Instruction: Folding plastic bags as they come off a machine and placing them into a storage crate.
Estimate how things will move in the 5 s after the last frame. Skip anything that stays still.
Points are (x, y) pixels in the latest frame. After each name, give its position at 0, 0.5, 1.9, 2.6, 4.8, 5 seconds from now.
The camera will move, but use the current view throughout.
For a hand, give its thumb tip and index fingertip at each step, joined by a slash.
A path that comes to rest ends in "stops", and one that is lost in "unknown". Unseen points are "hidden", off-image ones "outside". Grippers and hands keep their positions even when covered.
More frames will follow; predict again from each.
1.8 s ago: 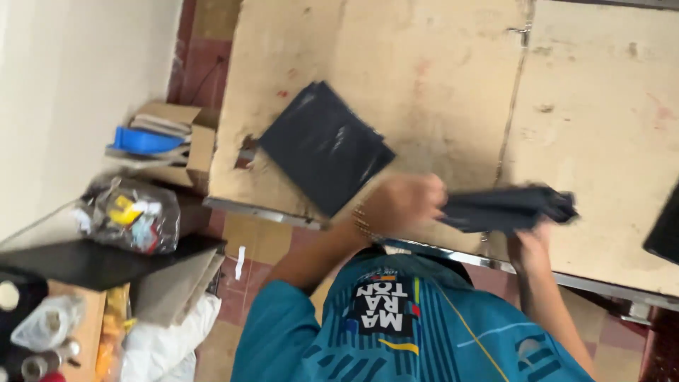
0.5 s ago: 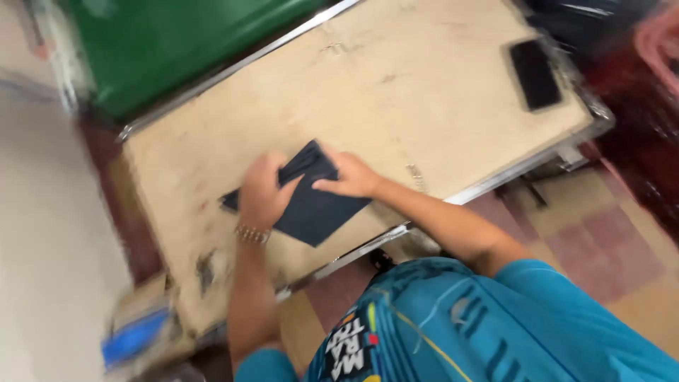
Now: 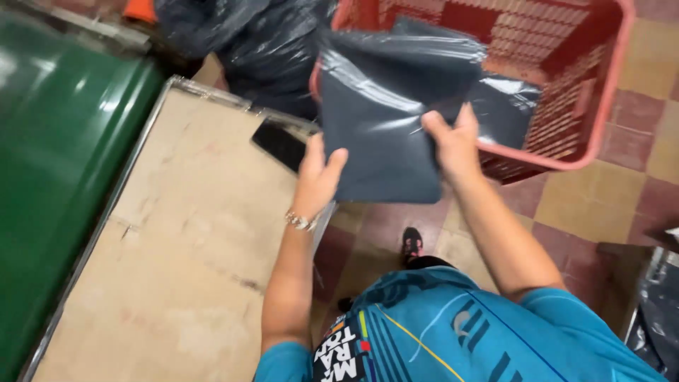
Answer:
folded black plastic bag: (390, 115) (506, 107) (492, 109) (496, 108) hidden hidden
left hand: (344, 149)/(332, 131) (463, 117)/(458, 107) (495, 157)/(465, 159) (511, 143)/(485, 145) unknown
right hand: (426, 109)/(439, 99) (520, 104)/(533, 92) (503, 109)/(522, 105) (469, 110)/(464, 80) unknown

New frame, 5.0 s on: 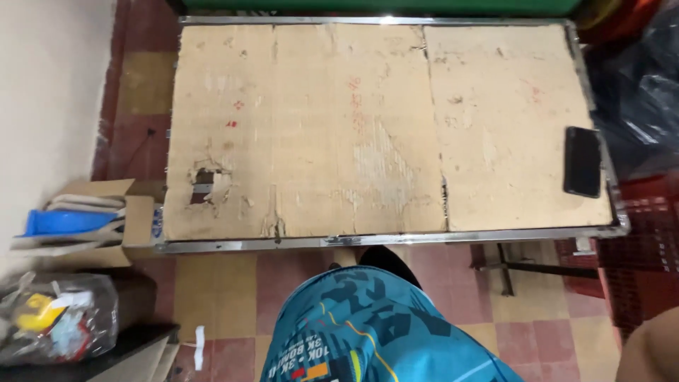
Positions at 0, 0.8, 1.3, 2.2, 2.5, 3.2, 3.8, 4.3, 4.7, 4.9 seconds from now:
black plastic bag: hidden hidden outside outside (275, 74) (293, 94) (301, 94) (303, 111) (301, 116) (314, 120)
black plastic bag: hidden hidden outside (488, 17) (479, 74) stops

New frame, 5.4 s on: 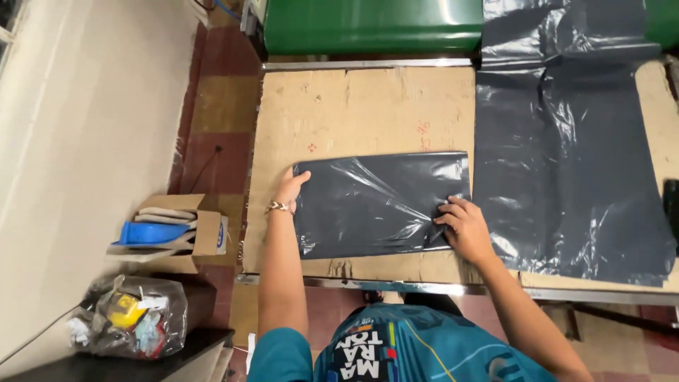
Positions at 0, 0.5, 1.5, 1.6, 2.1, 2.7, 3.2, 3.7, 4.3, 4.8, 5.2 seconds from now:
black plastic bag: (380, 205) (375, 210) (381, 209) (385, 211) (391, 215) (345, 207) stops
black plastic bag: (568, 133) (568, 133) (568, 133) (568, 133) (568, 133) (537, 137) (536, 124) (559, 128) (547, 170) (551, 281) (547, 200)
left hand: (306, 171)/(300, 163) (375, 203)/(367, 174) (332, 183)/(341, 197) (325, 197)/(326, 202) (337, 211)/(329, 211) (427, 215)/(419, 206) (528, 255)/(514, 224) (546, 283)/(527, 231) (485, 206)/(489, 208) (534, 355)/(527, 354) (490, 130)/(500, 132)
right hand: (443, 228)/(438, 223) (362, 197)/(371, 168) (411, 245)/(404, 254) (415, 240)/(411, 250) (418, 238)/(413, 244) (615, 208)/(638, 199) (614, 188)/(653, 186) (663, 210)/outside outside outside outside

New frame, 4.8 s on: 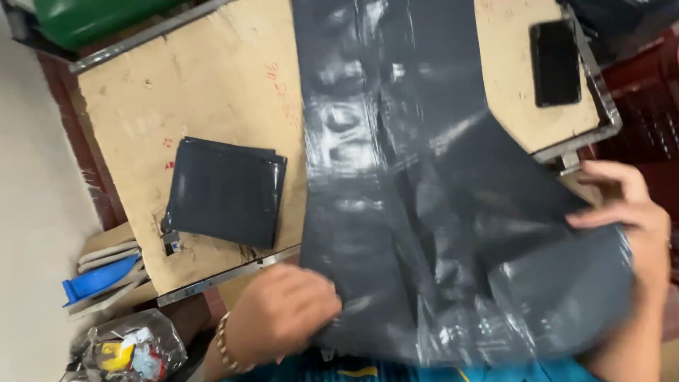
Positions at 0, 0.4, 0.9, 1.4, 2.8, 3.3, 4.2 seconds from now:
black plastic bag: (414, 191) (414, 85) (386, 59) (388, 52) (400, 110) (397, 112) (431, 103)
left hand: (334, 308)/(336, 305) (259, 68)/(267, 66) (312, 116)/(301, 117) (411, 90)/(399, 58) (402, 102)/(394, 69) (353, 174)/(343, 177) (385, 91)/(367, 96)
right hand: (576, 230)/(577, 216) (564, 44)/(564, 46) outside outside (375, 102)/(382, 64) (376, 193)/(370, 141) (464, 140)/(459, 153)

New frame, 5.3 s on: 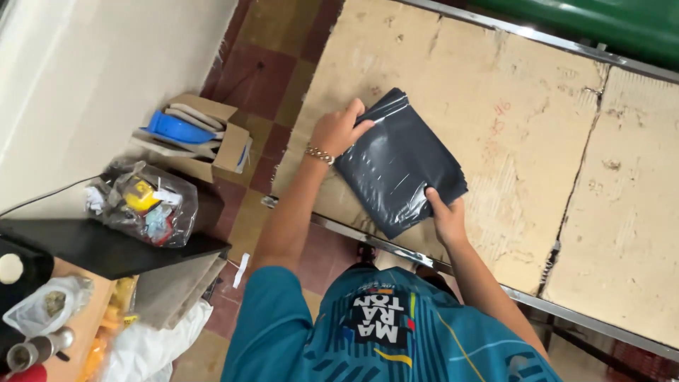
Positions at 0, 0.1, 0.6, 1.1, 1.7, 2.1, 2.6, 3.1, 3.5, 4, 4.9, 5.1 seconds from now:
black plastic bag: (399, 162) (393, 164) (394, 158) (393, 172) outside outside outside outside outside hidden hidden hidden
left hand: (373, 126)/(361, 116) (368, 127)/(355, 118) (386, 155)/(372, 118) (384, 137)/(375, 115) outside outside outside outside outside (523, 308)/(526, 295) (414, 188)/(409, 189) (414, 178)/(411, 181)
right hand: (430, 188)/(435, 178) (418, 181)/(420, 178) (361, 221)/(363, 185) (396, 202)/(418, 167) outside outside outside outside outside (666, 311)/outside (544, 253)/(581, 245) (552, 247)/(584, 241)

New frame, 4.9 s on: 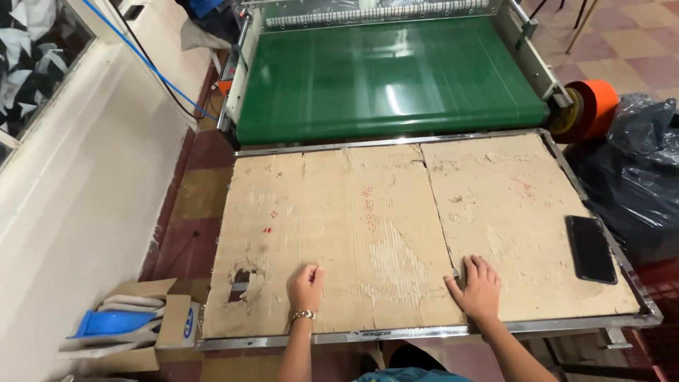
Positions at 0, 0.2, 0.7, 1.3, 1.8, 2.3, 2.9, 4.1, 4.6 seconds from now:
black plastic bag: hidden hidden (356, 3) (356, 3) (310, 113) (296, 231) (298, 195) (319, 201) (336, 200)
black plastic bag: hidden hidden outside outside (457, 122) (469, 169) stops
left hand: (322, 270)/(320, 273) (319, 262)/(319, 265) (334, 166)/(332, 171) (305, 139)/(315, 150) (303, 220)/(305, 231) unknown
right hand: (444, 278)/(464, 259) (448, 270)/(466, 255) (464, 175)/(467, 175) (462, 123)/(450, 135) (457, 257)/(452, 263) (404, 294)/(398, 283) (376, 236)/(386, 235) (378, 271)/(393, 262) (395, 269)/(401, 269)

